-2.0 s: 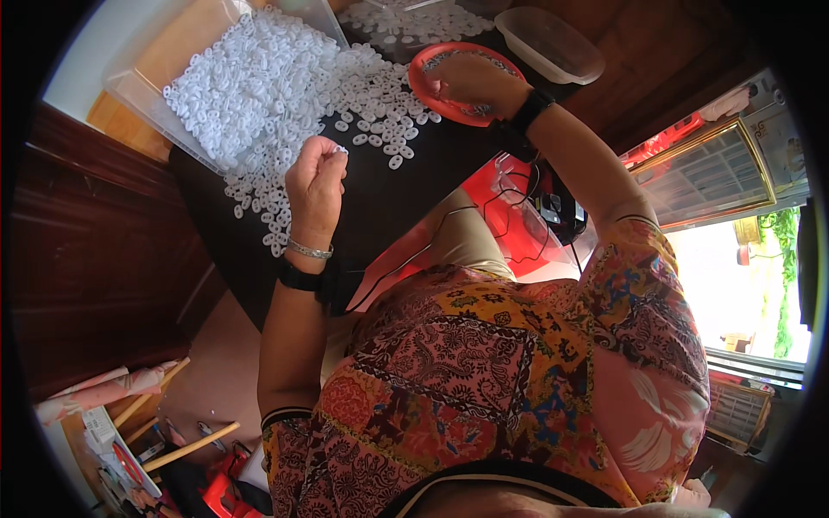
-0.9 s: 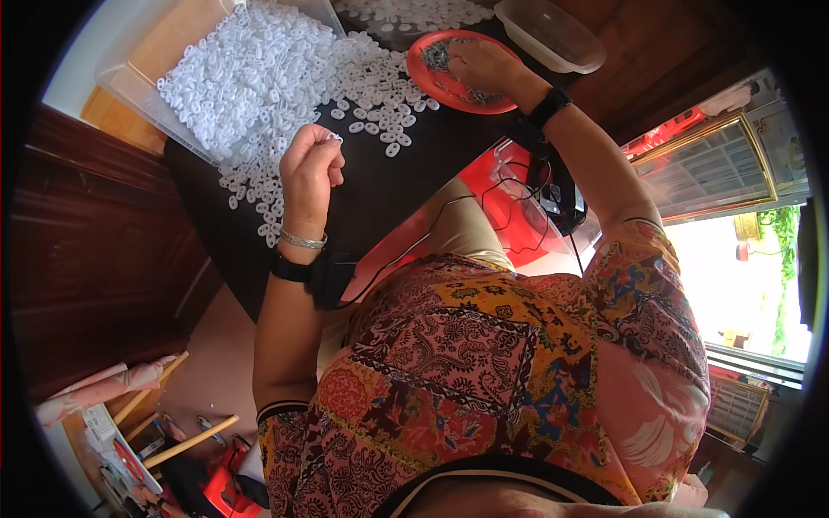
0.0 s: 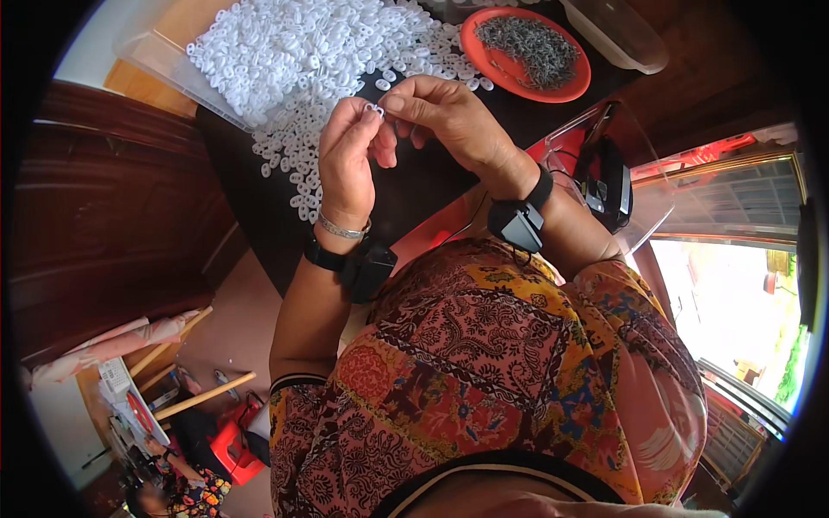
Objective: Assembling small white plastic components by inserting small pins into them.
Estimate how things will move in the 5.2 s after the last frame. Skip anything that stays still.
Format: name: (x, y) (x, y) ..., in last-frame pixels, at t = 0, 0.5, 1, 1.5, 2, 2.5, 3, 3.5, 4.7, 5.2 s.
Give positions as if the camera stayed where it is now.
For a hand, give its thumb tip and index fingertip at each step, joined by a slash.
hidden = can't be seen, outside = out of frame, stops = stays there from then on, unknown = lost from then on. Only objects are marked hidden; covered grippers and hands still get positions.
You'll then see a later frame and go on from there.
white oval plastic piece: (374, 110) (383, 114) (387, 119) (390, 121) (391, 124) (352, 111) (315, 100) (328, 99) (369, 115) (386, 120)
small metal pin: (381, 104) (391, 107) (399, 101) (398, 103) (393, 119) hidden hidden hidden (369, 106) (390, 115)
left hand: (369, 109)/(380, 119) (377, 115)/(388, 122) (387, 119)/(391, 129) (390, 123)/(393, 132) (396, 126)/(396, 138) (411, 133)/(410, 148) (316, 102)/(322, 109) (326, 101)/(332, 109) (359, 114)/(368, 120) (384, 121)/(386, 133)
right hand: (394, 101)/(386, 110) (406, 97)/(397, 107) (409, 98)/(403, 107) (405, 103)/(400, 116) (402, 113)/(401, 123) (420, 123)/(428, 123) (385, 71)/(386, 64) (388, 81)/(384, 74) (403, 106)/(396, 103) (410, 105)/(405, 98)

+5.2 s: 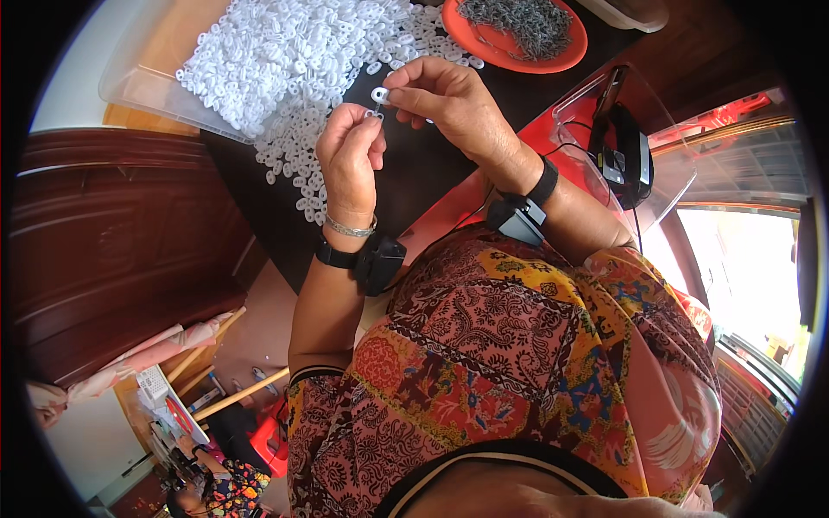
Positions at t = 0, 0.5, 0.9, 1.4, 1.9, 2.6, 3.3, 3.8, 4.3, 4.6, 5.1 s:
white oval plastic piece: (373, 115) (377, 115) (379, 117) (381, 119) (387, 118) (392, 128) (397, 129) (396, 129) hidden hidden hidden
white oval plastic piece: (381, 96) (382, 97) (384, 98) (379, 108) (384, 109) (393, 119) (398, 124) (396, 126) hidden hidden hidden
right hand: (393, 96)/(388, 90) (394, 98)/(390, 92) (395, 98)/(392, 92) (392, 113)/(384, 101) (390, 133)/(384, 103) (392, 144)/(383, 111) (396, 144)/(391, 113) (395, 138)/(387, 120) outside (393, 56)/(392, 57) (363, 62)/(365, 60)

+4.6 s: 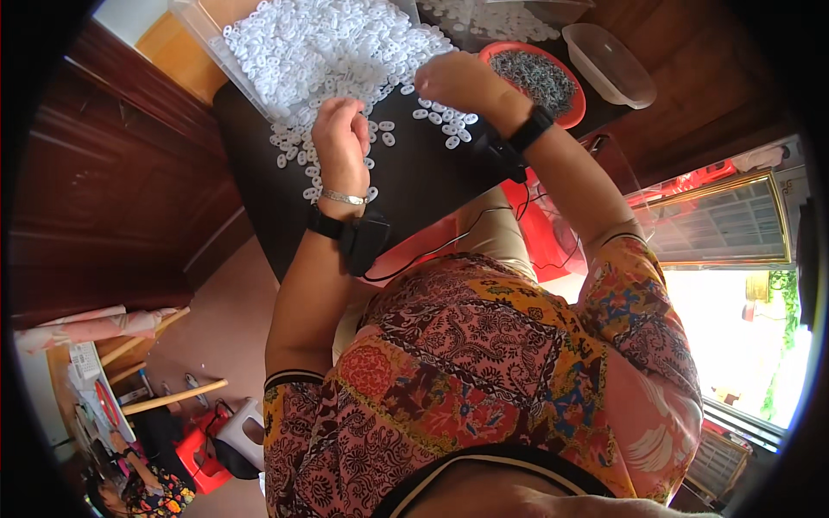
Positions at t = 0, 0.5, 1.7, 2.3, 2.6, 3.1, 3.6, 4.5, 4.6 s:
left hand: (348, 101)/(359, 107) (341, 99)/(350, 105) (405, 126)/(412, 135) (398, 117)/(402, 129) (395, 118)/(401, 128) (395, 115)/(401, 125) (399, 119)/(406, 131) (407, 123)/(409, 136) (407, 124)/(409, 136)
right hand: (426, 85)/(422, 86) (393, 84)/(393, 84) (432, 135)/(424, 118) (510, 89)/(510, 88) (509, 91)/(508, 90) (516, 88)/(515, 81) (475, 88)/(470, 90) (427, 113)/(419, 120) (426, 113)/(418, 120)

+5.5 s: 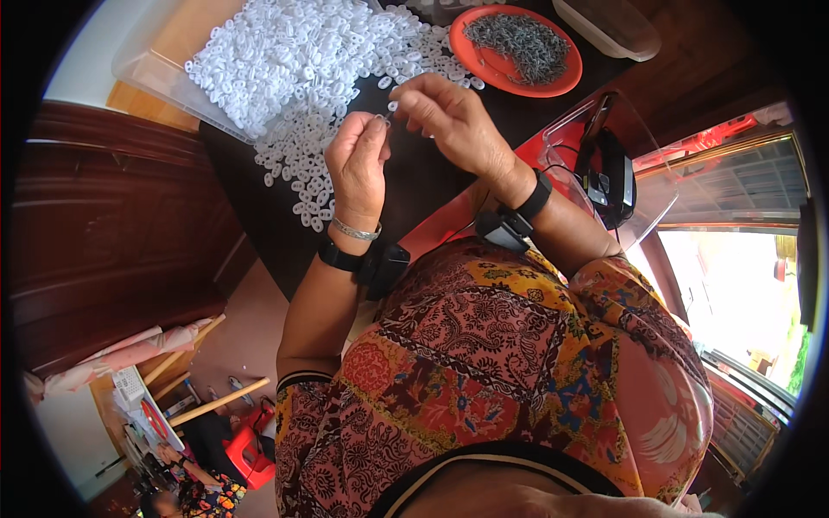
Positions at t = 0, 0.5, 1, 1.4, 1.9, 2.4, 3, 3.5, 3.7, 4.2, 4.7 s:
white oval plastic piece: (382, 120) (377, 120) (394, 116) (392, 106) (245, 122) (248, 123) (259, 121) (258, 124) (265, 122) (281, 114) (328, 114)
left hand: (379, 119)/(388, 131) (372, 120)/(381, 130) (391, 120)/(396, 132) (389, 110)/(397, 123) (238, 122)/(247, 122) (243, 124)/(252, 122) (248, 123)/(259, 122) (248, 125)/(258, 124) (255, 124)/(265, 124) (276, 116)/(286, 119) (313, 116)/(330, 121)
right hand: (402, 103)/(397, 103) (391, 114)/(386, 108) (407, 113)/(411, 115) (404, 99)/(411, 106) (314, 111)/(309, 106) (359, 74)/(359, 72) (341, 97)/(341, 97) (310, 119)/(308, 114) (319, 116)/(317, 115) (332, 101)/(327, 93) (375, 117)/(365, 107)

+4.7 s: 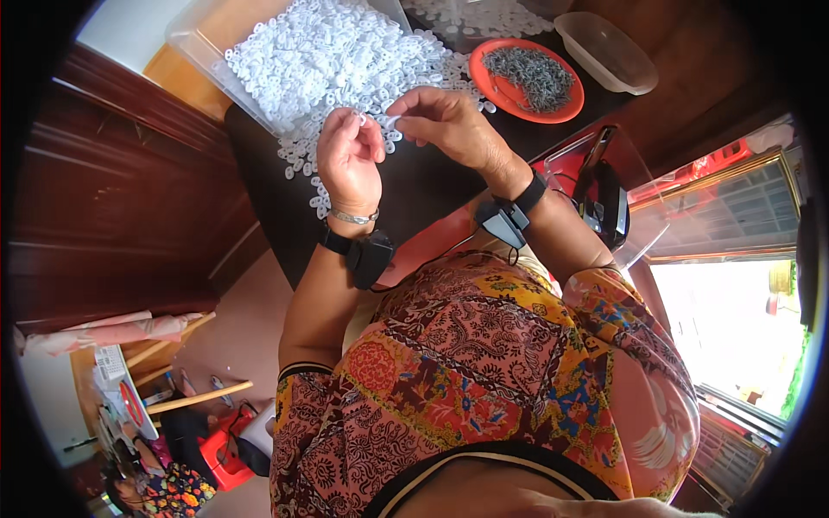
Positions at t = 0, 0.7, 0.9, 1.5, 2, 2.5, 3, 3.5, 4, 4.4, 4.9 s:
white oval plastic piece: (360, 117) (366, 120) (369, 121) (374, 124) (377, 125) (383, 127) (381, 126) (380, 124) (396, 128) (404, 133) (403, 135)
white oval plastic piece: (391, 122) (442, 180) (497, 251) (407, 129) (406, 130) (408, 128) (406, 126) (406, 135) (414, 122) stops
left hand: (347, 116)/(361, 123) (314, 121)/(331, 126) (322, 127)/(336, 132) (360, 120)/(375, 128) (363, 121)/(380, 128) (369, 123)/(386, 130) (368, 122)/(384, 129) (367, 120)/(381, 127) (385, 124)/(396, 132) (397, 129)/(402, 140) (398, 132)/(402, 142)
right hand: (400, 126)/(392, 116) (428, 365)/(415, 347) (480, 182)/(445, 144) (421, 129)/(411, 119) (412, 136)/(408, 121) (415, 136)/(408, 118) (413, 136)/(401, 111) (410, 142)/(400, 130) (420, 122)/(410, 119) (424, 122)/(419, 116) (424, 124)/(420, 118)

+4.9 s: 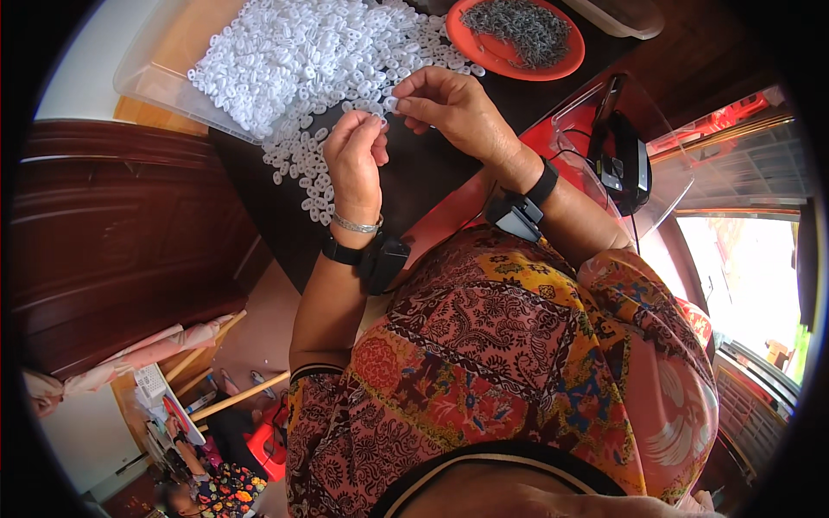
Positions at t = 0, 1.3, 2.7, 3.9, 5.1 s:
white oval plastic piece: (381, 120) (391, 133) (399, 126) hidden hidden
white oval plastic piece: (390, 104) (397, 124) (402, 124) hidden hidden
left hand: (375, 118)/(381, 128) (378, 118)/(396, 130) (382, 118)/(396, 141) (305, 115)/(320, 117) (359, 110)/(371, 123)
right hand: (401, 104)/(397, 98) (403, 141)/(394, 116) (399, 141)/(394, 117) (383, 75)/(382, 70) (376, 105)/(374, 108)

